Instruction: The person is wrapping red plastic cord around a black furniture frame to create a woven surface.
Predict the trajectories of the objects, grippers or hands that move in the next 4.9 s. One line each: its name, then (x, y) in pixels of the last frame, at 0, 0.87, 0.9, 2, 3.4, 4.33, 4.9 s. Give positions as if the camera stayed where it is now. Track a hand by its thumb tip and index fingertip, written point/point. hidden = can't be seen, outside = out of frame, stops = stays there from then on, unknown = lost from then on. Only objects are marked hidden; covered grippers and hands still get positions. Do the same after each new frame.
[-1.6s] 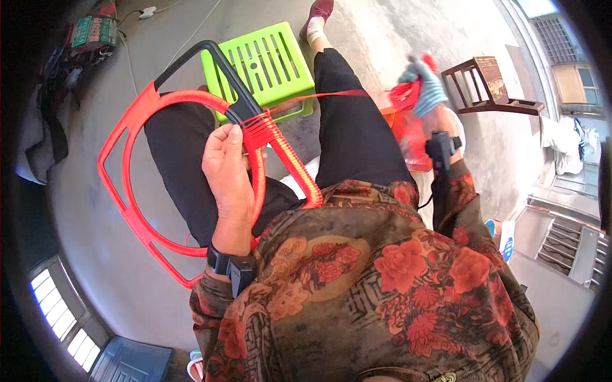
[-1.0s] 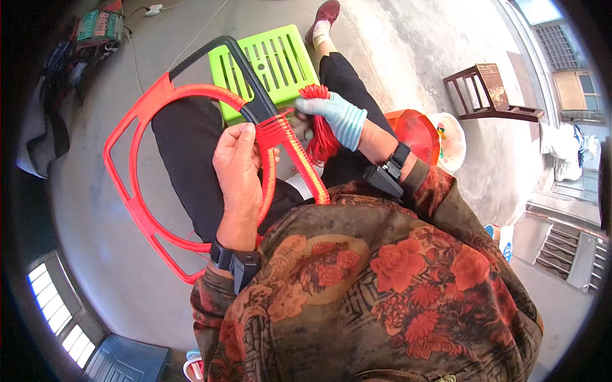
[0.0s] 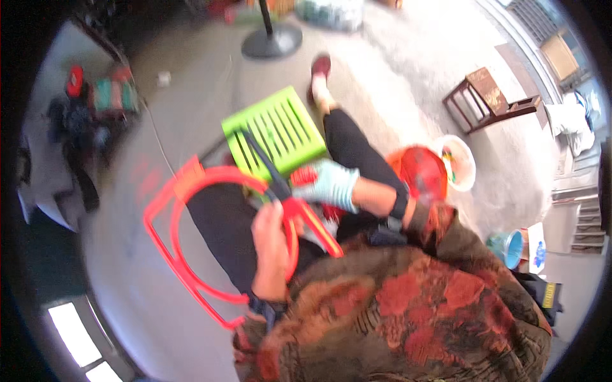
bundle of red plastic cord: (314, 188) (331, 184) (333, 185) (254, 179) (320, 212) (324, 228) (265, 203)
left hand: (277, 204)/(287, 207) (285, 208)/(288, 209) (279, 208)/(285, 208) (262, 210)/(263, 200) (277, 207)/(275, 204) (277, 210)/(279, 202) (258, 214)/(247, 204)
right hand: (295, 196)/(300, 195) (309, 154)/(314, 169) (311, 156)/(315, 170) (295, 183)/(292, 184) (308, 226)/(303, 221) (316, 227)/(301, 210) (267, 205)/(256, 189)

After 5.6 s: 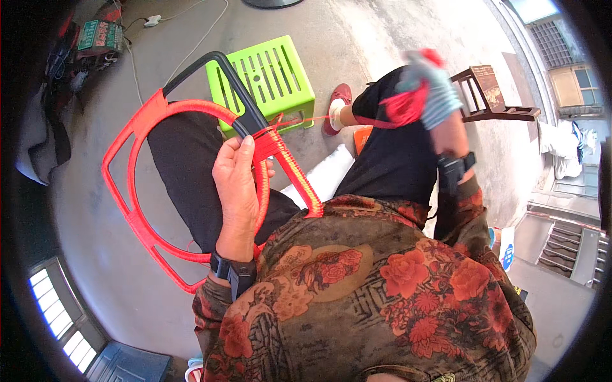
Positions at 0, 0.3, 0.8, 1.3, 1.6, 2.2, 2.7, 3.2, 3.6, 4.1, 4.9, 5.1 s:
bundle of red plastic cord: (409, 98) (315, 152) (347, 115) (266, 89) (212, 119) (336, 72) (314, 132) (359, 114) (450, 84) (283, 139) (430, 60) (421, 81)
left hand: (247, 139)/(252, 141) (246, 139)/(251, 141) (244, 140)/(251, 144) (221, 138)/(242, 130) (236, 143)/(238, 132) (239, 139)/(245, 129) (245, 141)/(247, 136) (247, 139)/(253, 140) (245, 140)/(254, 137) (241, 144)/(240, 134) (245, 135)/(256, 137) (244, 138)/(253, 141)
right hand: (411, 60)/(404, 62) (288, 120)/(284, 135) (347, 74)/(350, 90) (281, 93)/(276, 82) (275, 105)/(275, 98) (391, 60)/(370, 52) (292, 110)/(290, 114) (341, 88)/(343, 98) (459, 61)/(450, 58) (273, 119)/(276, 82) (446, 48)/(444, 48) (426, 46)/(420, 43)

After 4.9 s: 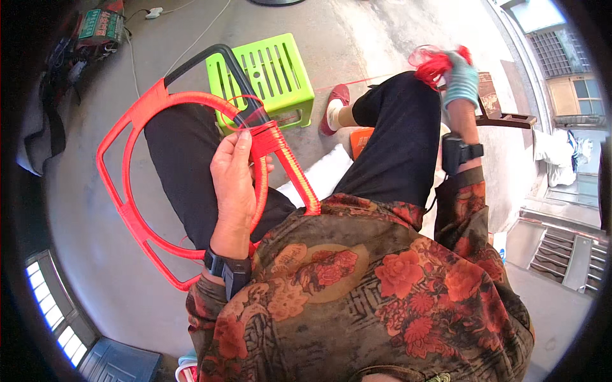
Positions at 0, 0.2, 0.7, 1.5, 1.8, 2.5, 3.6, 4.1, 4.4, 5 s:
black furniture frame partly wrapped in red cord: (264, 139) (267, 138) (265, 137) (263, 139) (263, 141) (278, 159) (268, 146) stops
bundle of red plastic cord: (435, 65) (426, 84) (360, 126) (310, 145) (316, 118) (324, 154) (227, 105) (297, 101) (459, 99) (334, 120)
left hand: (248, 128)/(258, 131) (247, 131)/(255, 135) (244, 129)/(252, 133) (239, 133)/(248, 135) (235, 134)/(244, 133) (254, 147)/(260, 153) (232, 141)/(237, 130) (242, 140)/(248, 132) (247, 136)/(249, 128) (248, 138)/(249, 137)
right hand: (452, 54)/(450, 54) (433, 51)/(427, 48) (334, 102)/(326, 98) (283, 117)/(273, 117) (318, 65)/(318, 89) (282, 138)/(292, 145) (288, 100)/(288, 86) (308, 107)/(301, 99) (478, 78)/(462, 68) (302, 109)/(305, 119)

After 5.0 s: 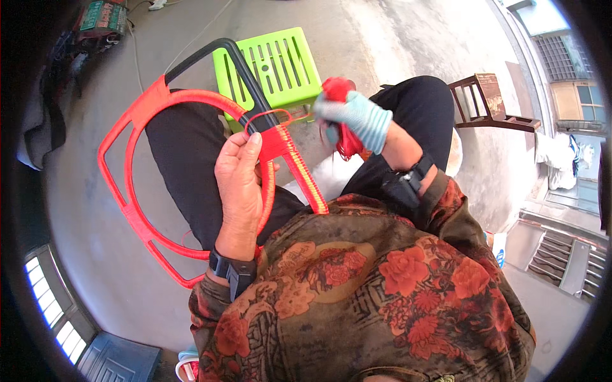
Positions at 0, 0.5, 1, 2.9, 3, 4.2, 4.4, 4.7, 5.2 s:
bundle of red plastic cord: (342, 119) (362, 104) (313, 172) (327, 115) (328, 116) (210, 130) (214, 124) (351, 77) (309, 128)
left hand: (254, 137)/(255, 135) (252, 133)/(258, 135) (248, 137)/(255, 131) (244, 133)/(254, 135) (244, 132)/(255, 135) (241, 139)/(242, 127) (247, 135)/(250, 123) (238, 129)/(243, 118) (244, 133)/(246, 129)
right hand: (310, 107)/(312, 118) (340, 81)/(334, 96) (283, 159)/(274, 135) (327, 63)/(321, 85) (327, 64)/(323, 86) (273, 125)/(264, 118) (269, 135)/(265, 122) (401, 53)/(378, 48) (285, 129)/(281, 123)

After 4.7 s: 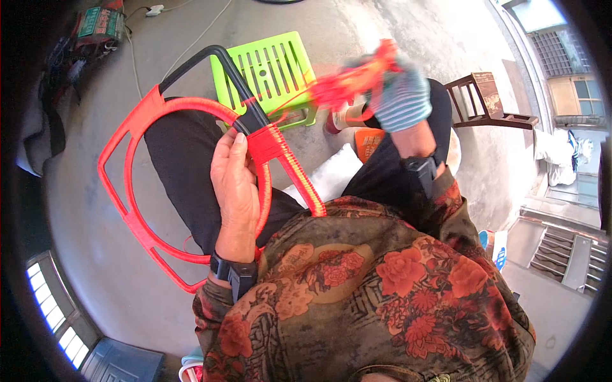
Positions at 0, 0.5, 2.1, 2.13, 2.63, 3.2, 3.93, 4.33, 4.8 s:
bundle of red plastic cord: (349, 81) (308, 132) (223, 147) (228, 148) (374, 84) (309, 146) (336, 114) (256, 93) (209, 131)
left hand: (237, 135)/(243, 124) (244, 138)/(246, 135) (226, 143)/(216, 132) (229, 145)/(217, 132) (239, 140)/(246, 136) (238, 138)/(248, 134) (245, 141)/(252, 141) (213, 139)/(235, 126) (240, 137)/(241, 126)
right hand: (398, 56)/(375, 51) (284, 134)/(280, 128) (264, 128)/(256, 80) (259, 136)/(247, 94) (386, 71)/(387, 69) (284, 127)/(278, 141) (324, 77)/(322, 93) (279, 101)/(270, 88) (269, 130)/(264, 120)

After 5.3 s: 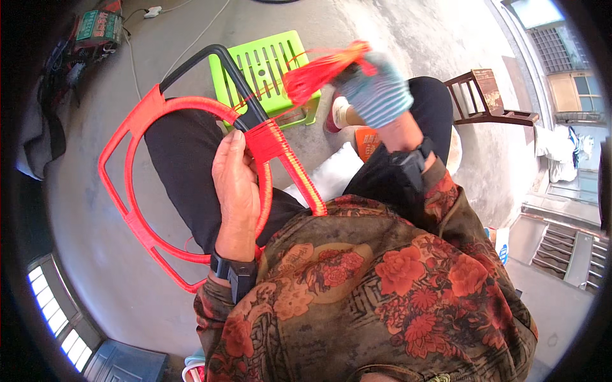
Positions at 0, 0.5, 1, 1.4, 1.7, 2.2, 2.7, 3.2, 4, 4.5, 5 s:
bundle of red plastic cord: (320, 73) (358, 97) (302, 113) (388, 104) (467, 96) (381, 128) (301, 160) (226, 149) (247, 129) (316, 110) (436, 76)
left hand: (236, 134)/(246, 127) (242, 134)/(245, 124) (245, 135)/(248, 132) (240, 131)/(252, 133) (242, 133)/(252, 137) (238, 138)/(249, 131) (244, 138)/(249, 131) (231, 138)/(224, 128) (233, 145)/(217, 128) (239, 136)/(250, 134) (240, 135)/(245, 124)
right hand: (372, 57)/(350, 48) (352, 64)/(337, 73) (281, 128)/(291, 135) (382, 70)/(370, 74) (480, 78)/(466, 76) (374, 110)/(361, 104) (266, 151)/(257, 128) (296, 72)/(279, 75) (250, 139)/(241, 121) (326, 110)/(330, 99) (439, 50)/(436, 55)

